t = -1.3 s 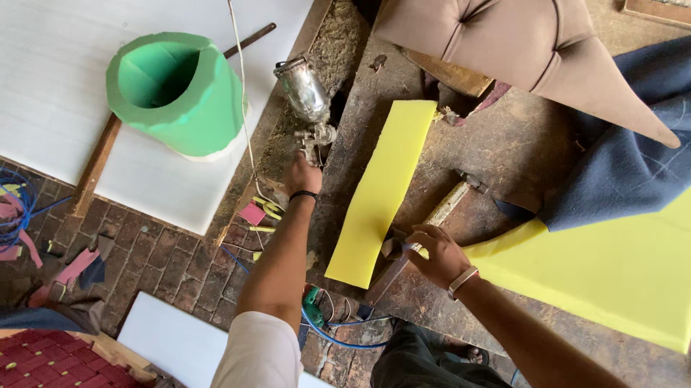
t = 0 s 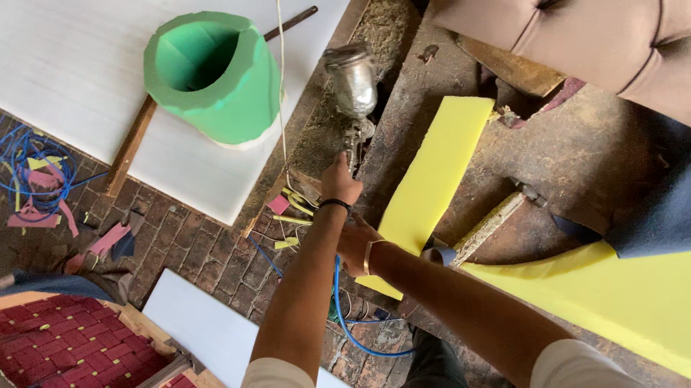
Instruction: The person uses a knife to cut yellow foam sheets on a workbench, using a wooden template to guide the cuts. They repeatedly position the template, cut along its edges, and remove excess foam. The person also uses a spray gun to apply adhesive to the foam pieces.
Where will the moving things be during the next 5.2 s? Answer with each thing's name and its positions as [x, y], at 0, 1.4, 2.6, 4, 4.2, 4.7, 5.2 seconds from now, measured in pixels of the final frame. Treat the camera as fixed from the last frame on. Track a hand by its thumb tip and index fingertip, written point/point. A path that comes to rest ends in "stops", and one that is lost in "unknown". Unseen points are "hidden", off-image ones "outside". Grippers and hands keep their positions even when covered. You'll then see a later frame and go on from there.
metal spray gun: [354, 99] [379, 95] [383, 101] [458, 173] stops
left hand: [352, 179]/[343, 156] [355, 152]/[342, 141] [360, 171]/[352, 155] outside outside outside outside
right hand: [347, 267]/[319, 240] [545, 317]/[545, 301] [339, 243]/[336, 236] outside outside outside outside

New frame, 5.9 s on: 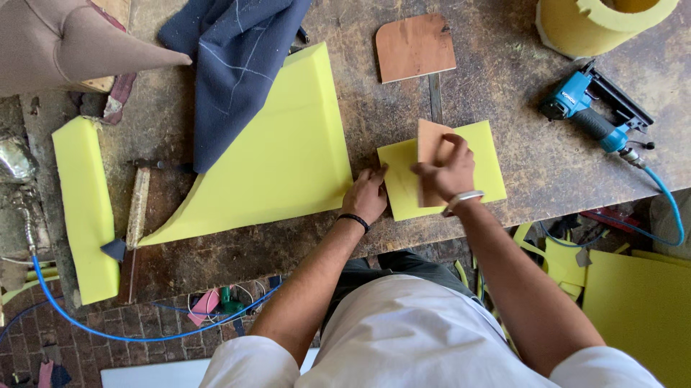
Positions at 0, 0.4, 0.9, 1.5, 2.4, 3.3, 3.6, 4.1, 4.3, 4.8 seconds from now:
rounded plywood template with printed back: [435, 162] [434, 183] [415, 195] [415, 195] [415, 193] [417, 194] [417, 194] [423, 200] [410, 190] [384, 184]
yellow foam pad: [442, 170] [448, 175] [458, 185] [458, 185] [458, 185] [458, 185] [458, 185] [455, 185] [446, 177] [422, 187]
left hand: [381, 191]/[386, 168] [383, 166]/[387, 156] [384, 181]/[383, 177] [383, 187]/[383, 182] [380, 197]/[392, 175] [381, 189]/[390, 179] [381, 188]/[390, 179] [393, 195]/[369, 172] [395, 184]/[368, 157] [374, 198]/[357, 157]
right hand: [411, 166]/[448, 138] [412, 202]/[449, 155] [405, 227]/[416, 177] [404, 230]/[418, 178] [403, 228]/[419, 175] [403, 229]/[418, 176] [402, 230]/[418, 175] [476, 189]/[515, 169] [487, 186]/[507, 184] [475, 158]/[471, 182]

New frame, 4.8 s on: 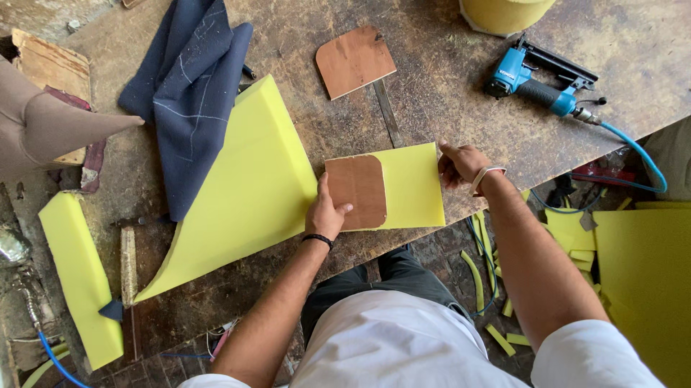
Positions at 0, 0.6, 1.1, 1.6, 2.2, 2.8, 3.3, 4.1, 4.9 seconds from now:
rounded plywood template with printed back: [355, 192] [363, 210] [369, 215] [375, 217] [376, 213] [374, 213] [375, 214] [373, 213] [368, 210]
yellow foam pad: [389, 188] [394, 205] [402, 210] [406, 215] [408, 211] [410, 213] [411, 219] [381, 217] [379, 212]
long steel knife blade: [387, 113] [378, 118] [383, 122] [481, 78] [433, 196] [397, 181] [415, 270] [419, 188] [417, 192]
left hand: [349, 207]/[323, 172] [350, 231]/[343, 200] [358, 238]/[346, 208] [362, 240]/[351, 212] [389, 241]/[393, 192] [389, 239]/[393, 191] [387, 241]/[390, 191] [412, 232]/[383, 187] [391, 241]/[372, 180]
right hand: [438, 147]/[441, 171] [387, 158]/[402, 148] [393, 155]/[411, 138] [432, 132]/[445, 124] [420, 249]/[429, 229] [409, 235]/[411, 213] [418, 301]/[422, 276] [444, 240]/[442, 217] [447, 242]/[441, 219]

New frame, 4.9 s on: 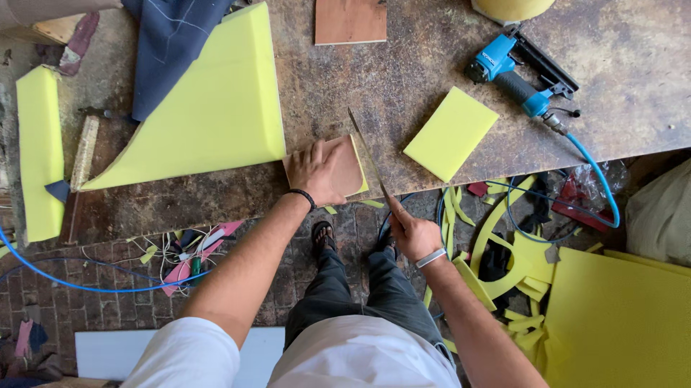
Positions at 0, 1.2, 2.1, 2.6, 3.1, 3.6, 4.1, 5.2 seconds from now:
rounded plywood template with printed back: [328, 170] [326, 170] [317, 175] [315, 177] [321, 179] [319, 176] [321, 177] [321, 168]
yellow foam pad: [333, 170] [330, 172] [321, 178] [320, 181] [326, 182] [325, 180] [326, 181] [324, 169]
long steel knife blade: [369, 157] [365, 177] [350, 160] [365, 202] [399, 165] [365, 176] [372, 212] [341, 145]
thin yellow foam strip: hidden hidden [386, 154] [386, 154] [383, 143] [407, 108] stops
left hand: [342, 207]/[340, 142] [342, 210]/[343, 137] [349, 190]/[298, 141] [348, 191]/[297, 142] [319, 180]/[277, 172] [344, 211]/[341, 160] [346, 211]/[342, 161] [347, 197]/[318, 135]
right hand: [391, 220]/[391, 195] [374, 219]/[374, 198] [374, 216]/[372, 193] [375, 242]/[375, 218] [402, 225]/[407, 201] [381, 238]/[381, 215] [382, 262]/[381, 238] [370, 198]/[364, 177]

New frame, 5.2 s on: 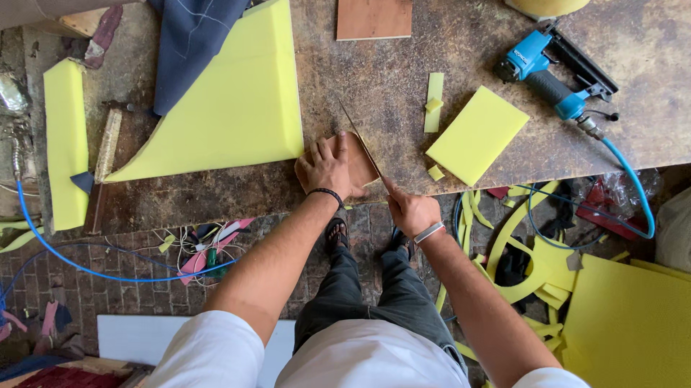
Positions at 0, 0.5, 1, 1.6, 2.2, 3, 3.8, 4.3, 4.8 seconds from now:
rounded plywood template with printed back: [340, 166] [339, 165] [339, 166] [345, 173] [354, 189] [331, 187] [331, 187] [341, 189] hidden
yellow foam pad: [343, 166] [342, 165] [346, 168] [351, 173] [369, 187] hidden hidden [350, 176] [406, 188]
long steel knife blade: [362, 142] [359, 141] [371, 156] [431, 137] [443, 155] [446, 188] [553, 374] [448, 238] [457, 272]
thin yellow foam strip: [434, 102] [434, 102] [434, 102] [434, 102] [434, 102] [443, 175] [455, 276] hidden hidden
short yellow foam strip: hidden hidden [374, 152] [374, 152] [413, 185] [421, 151] [439, 260] hidden hidden
left hand: [365, 196]/[338, 131] [364, 195]/[340, 131] [361, 196]/[338, 132] [358, 197]/[339, 134] [343, 215]/[386, 157] [418, 144]/[426, 141] [421, 273]/[452, 254] [342, 186]/[348, 137] [386, 189]/[396, 191]
right hand: [389, 198]/[384, 176] [390, 194]/[386, 176] [398, 206]/[396, 184] [420, 206]/[432, 190] [402, 200]/[400, 202] [424, 210]/[436, 207] [467, 347]/[484, 351] [406, 261]/[410, 256] [415, 298]/[418, 290]

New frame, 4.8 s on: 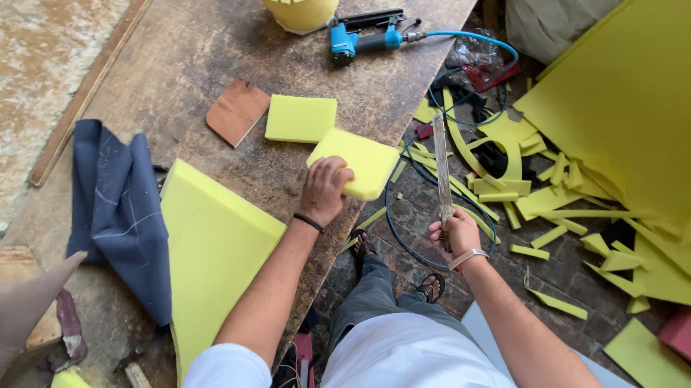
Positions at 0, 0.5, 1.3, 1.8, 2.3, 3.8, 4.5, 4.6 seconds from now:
yellow foam pad: [354, 163] [381, 157] [377, 141] [376, 138] [375, 135] [356, 160] [355, 164] [354, 167]
long steel knife blade: [443, 172] [452, 191] [397, 154] [389, 172] [380, 161] [386, 184] [379, 178] [382, 211]
left hand: [346, 179]/[351, 170] [387, 145]/[367, 121] [380, 130]/[381, 104] [378, 126]/[379, 102] [378, 122]/[381, 98] [369, 138]/[358, 128] [359, 139]/[346, 130] [358, 142]/[342, 134]
right hand: [445, 217]/[439, 211] [454, 243]/[443, 244] [398, 200]/[389, 205] [390, 216]/[382, 221] [385, 227]/[376, 233] [396, 233]/[389, 239] [392, 233]/[386, 236] [391, 251]/[385, 252]

